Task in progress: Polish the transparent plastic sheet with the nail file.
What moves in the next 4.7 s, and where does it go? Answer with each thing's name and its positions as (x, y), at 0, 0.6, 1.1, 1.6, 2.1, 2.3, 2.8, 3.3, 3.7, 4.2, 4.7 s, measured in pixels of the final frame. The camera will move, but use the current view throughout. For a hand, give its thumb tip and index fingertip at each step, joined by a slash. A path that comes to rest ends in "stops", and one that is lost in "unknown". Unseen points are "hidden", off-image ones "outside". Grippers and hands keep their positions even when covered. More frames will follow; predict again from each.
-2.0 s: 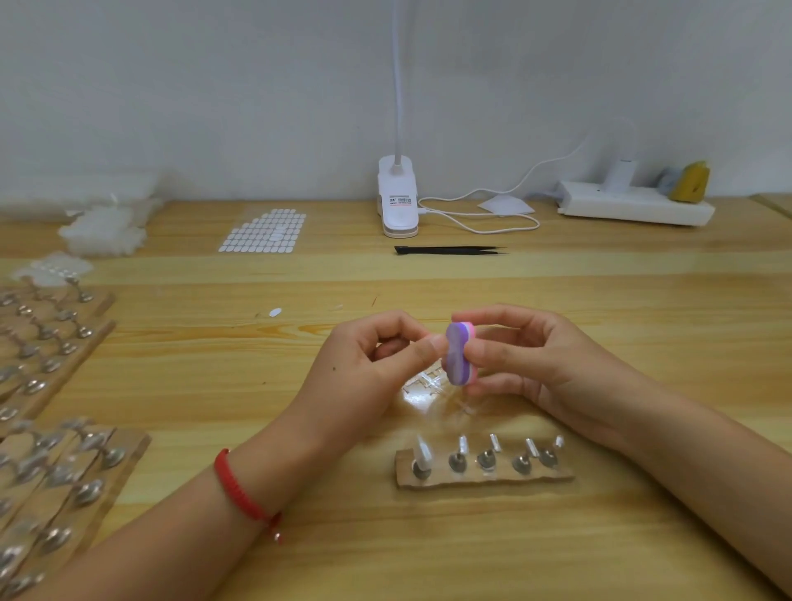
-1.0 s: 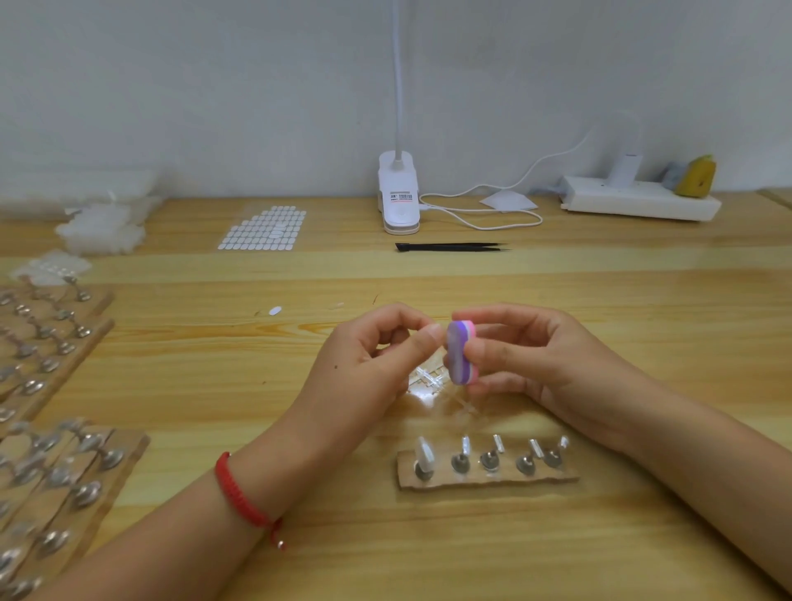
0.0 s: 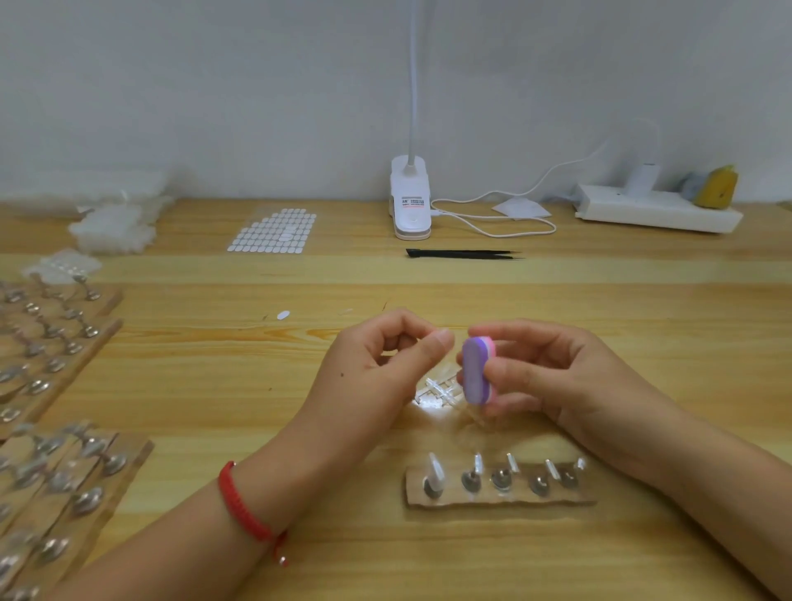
purple and pink nail buffer: (478, 369) (475, 359) (471, 361) (477, 356) (476, 356) (480, 353) (482, 347) (481, 359) (486, 359) (485, 363) (480, 356)
clear plastic nail tip: (454, 335) (461, 352) (461, 352) (468, 359) (465, 347) (466, 348) (475, 365) (473, 359) (473, 350) (481, 365) (463, 341)
left hand: (457, 337)/(449, 358) (466, 353)/(454, 377) (460, 349)/(450, 378) (467, 355)/(456, 382) (469, 347)/(465, 371) (470, 352)/(468, 373) (479, 364)/(471, 386) (480, 360)/(476, 374) (476, 354)/(474, 365) (490, 366)/(477, 380) (457, 340)/(468, 349)
right hand: (489, 376)/(462, 332) (497, 364)/(464, 325) (491, 366)/(461, 326) (494, 360)/(464, 322) (493, 361)/(470, 328) (499, 357)/(477, 326) (499, 345)/(468, 311) (492, 346)/(455, 321) (496, 344)/(454, 325) (494, 349)/(454, 332) (500, 343)/(469, 322)

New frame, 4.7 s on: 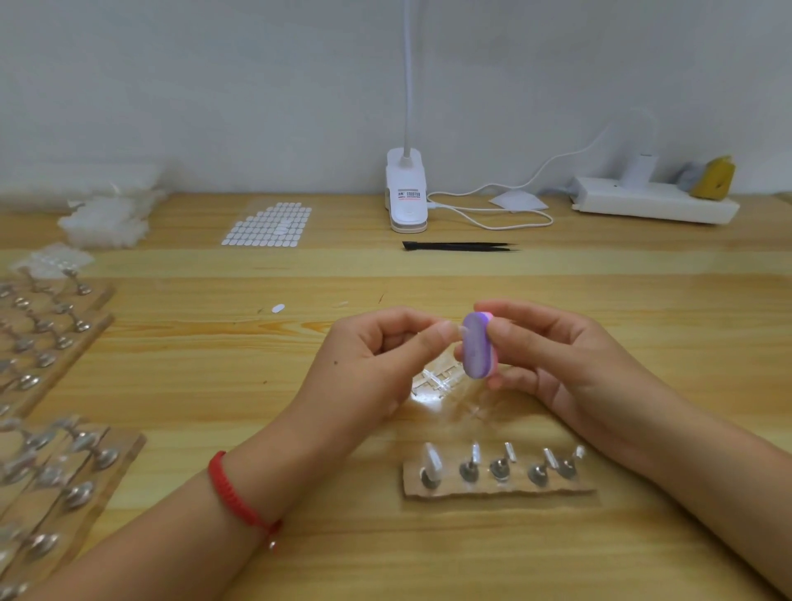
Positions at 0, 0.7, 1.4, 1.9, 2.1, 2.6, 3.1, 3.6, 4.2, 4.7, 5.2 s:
purple and pink nail buffer: (478, 344) (479, 328) (470, 344) (476, 334) (460, 355) (454, 367) (460, 358) (473, 355) (479, 350) (477, 351) (458, 352)
clear plastic nail tip: (460, 330) (455, 330) (453, 339) (455, 338) (451, 329) (450, 326) (451, 327) (456, 332) (479, 358) (472, 350) (454, 329)
left hand: (454, 328)/(466, 338) (453, 331)/(451, 349) (452, 333)/(441, 360) (453, 334)/(453, 359) (453, 323)/(452, 347) (452, 325)/(447, 345) (452, 322)/(446, 348) (459, 331)/(458, 350) (481, 352)/(476, 370) (474, 352)/(468, 376) (460, 325)/(456, 341)
right hand: (498, 330)/(466, 311) (511, 328)/(494, 314) (494, 342)/(474, 319) (502, 337)/(481, 315) (486, 352)/(464, 328) (479, 366)/(468, 342) (479, 362)/(479, 332) (478, 349)/(459, 315) (492, 337)/(455, 314) (493, 337)/(458, 312) (490, 346)/(462, 303)

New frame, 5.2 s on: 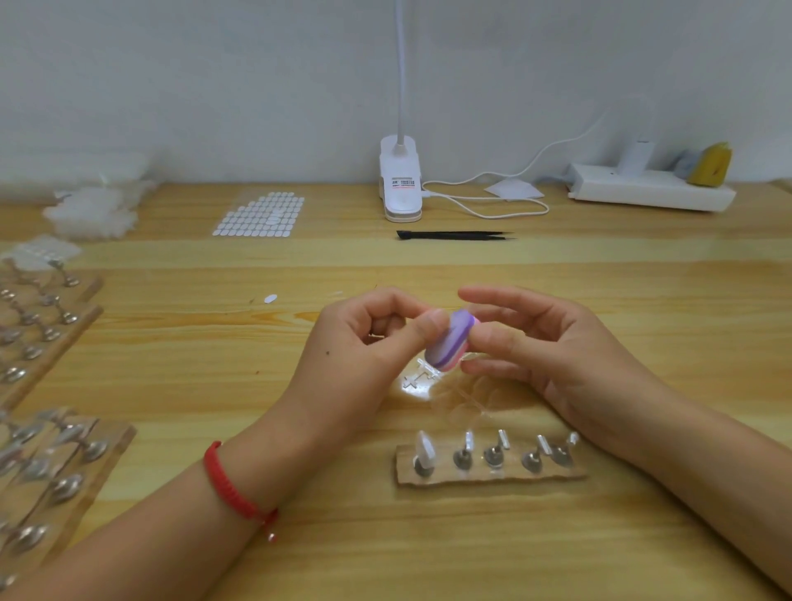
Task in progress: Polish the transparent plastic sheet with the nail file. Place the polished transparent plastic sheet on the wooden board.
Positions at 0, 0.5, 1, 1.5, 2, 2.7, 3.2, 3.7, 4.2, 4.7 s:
purple and pink nail buffer: (452, 340) (465, 316) (452, 334) (458, 326) (510, 274) (478, 318) (464, 344) (444, 359) (535, 312) (518, 349)
clear plastic nail tip: (447, 316) (439, 312) (444, 315) (431, 305) (441, 313) (459, 324) (436, 305) (414, 277) (470, 304) (475, 317)
left hand: (453, 312)/(449, 329) (439, 308)/(426, 336) (439, 307)/(427, 334) (433, 304)/(418, 333) (446, 310)/(429, 337) (460, 323)/(455, 339) (453, 296)/(436, 308) (419, 271)/(419, 281) (466, 320)/(478, 309) (485, 328)/(474, 316)
right hand: (483, 333)/(455, 290) (495, 318)/(477, 286) (485, 330)/(465, 292) (490, 321)/(472, 268) (530, 277)/(522, 256) (494, 315)/(462, 292) (472, 329)/(454, 305) (449, 362)/(445, 329) (472, 311)/(473, 311) (478, 305)/(476, 339)

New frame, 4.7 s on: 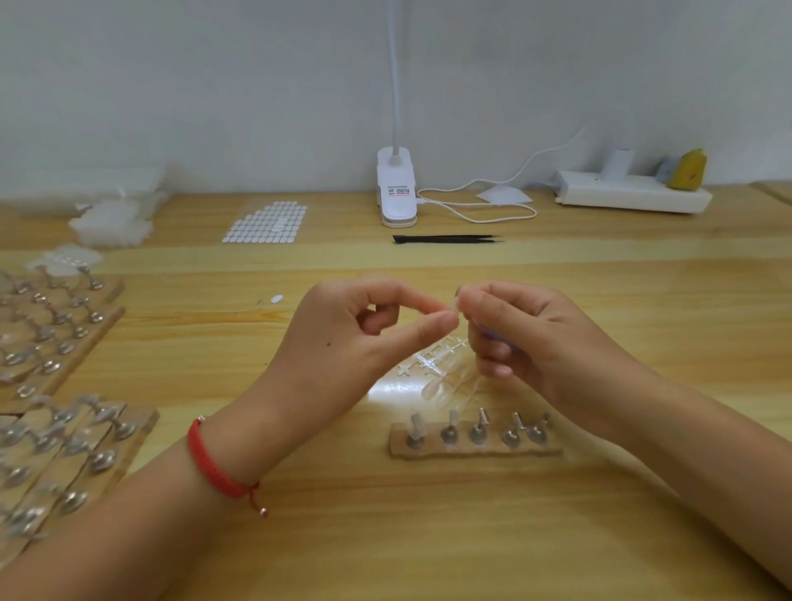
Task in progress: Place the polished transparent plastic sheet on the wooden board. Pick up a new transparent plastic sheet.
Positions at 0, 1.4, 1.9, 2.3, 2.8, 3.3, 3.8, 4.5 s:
purple and pink nail buffer: (491, 333) (505, 342) (505, 342) (515, 342) (506, 341) (523, 311) (508, 337) (464, 315)
clear plastic nail tip: (457, 309) (454, 416) stops
clear plastic nail tip: hidden hidden hidden hidden (453, 354) (450, 312) (419, 308) (428, 309)
left hand: (463, 316)/(455, 307) (472, 432)/(459, 408) (475, 436)/(451, 413) (443, 372)/(417, 353) (416, 331)/(400, 347) (446, 312)/(450, 316) (429, 307)/(406, 330) (430, 311)/(430, 321)
right hand: (456, 297)/(456, 326) (466, 307)/(449, 322) (468, 305)/(453, 320) (444, 363)/(483, 357) (440, 366)/(462, 343) (464, 315)/(455, 291) (444, 347)/(441, 332) (472, 307)/(437, 290)

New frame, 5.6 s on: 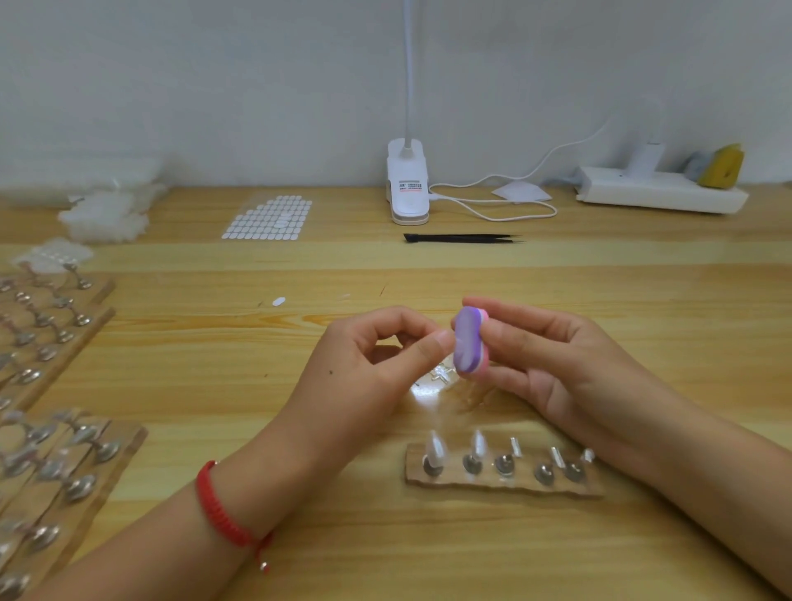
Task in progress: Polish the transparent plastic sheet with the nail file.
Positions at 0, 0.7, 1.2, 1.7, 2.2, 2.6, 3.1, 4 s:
purple and pink nail buffer: (469, 340) (464, 351) (458, 355) (464, 349) (468, 342) (467, 346) (468, 351) (470, 336)
right hand: (483, 337)/(455, 309) (474, 346)/(451, 314) (478, 355)/(461, 316) (480, 351)/(461, 317) (487, 345)/(462, 312) (488, 335)/(456, 306) (487, 334)/(451, 311) (489, 327)/(462, 306)

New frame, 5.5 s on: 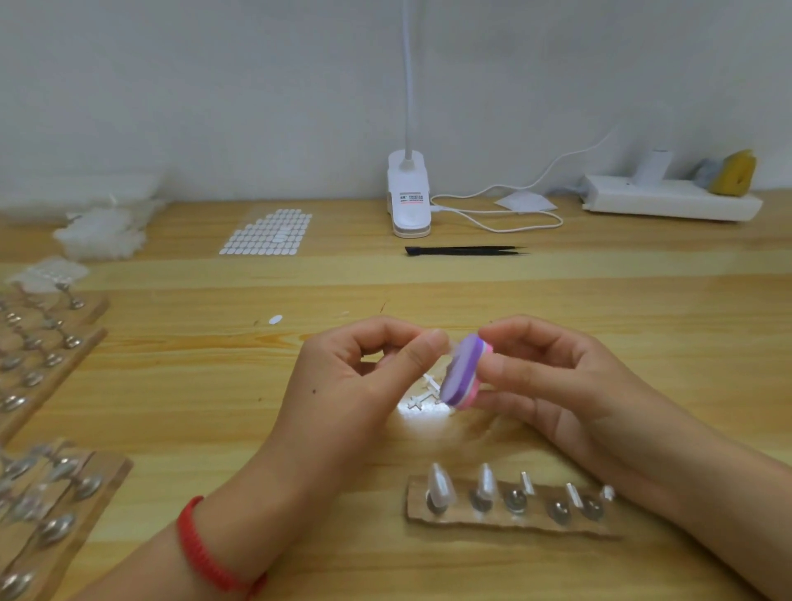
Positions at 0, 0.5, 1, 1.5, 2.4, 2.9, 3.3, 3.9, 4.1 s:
purple and pink nail buffer: (463, 371) (466, 360) (463, 365) (466, 357) (461, 369) (467, 361) (463, 398) (462, 399) (464, 368)
clear plastic nail tip: (450, 343) (437, 334) (451, 344) (453, 347) (448, 345) (450, 353) (428, 341) (439, 346) (449, 352)
left hand: (456, 339)/(453, 348) (443, 327)/(452, 341) (460, 342)/(453, 353) (459, 349)/(461, 362) (453, 339)/(449, 358) (455, 347)/(453, 371) (435, 328)/(434, 361) (465, 344)/(445, 373) (472, 345)/(452, 377)
right hand: (475, 388)/(473, 342) (489, 363)/(466, 322) (480, 368)/(460, 332) (488, 363)/(465, 326) (483, 369)/(459, 334) (485, 359)/(457, 331) (485, 387)/(448, 350) (477, 384)/(447, 349) (483, 363)/(454, 334)

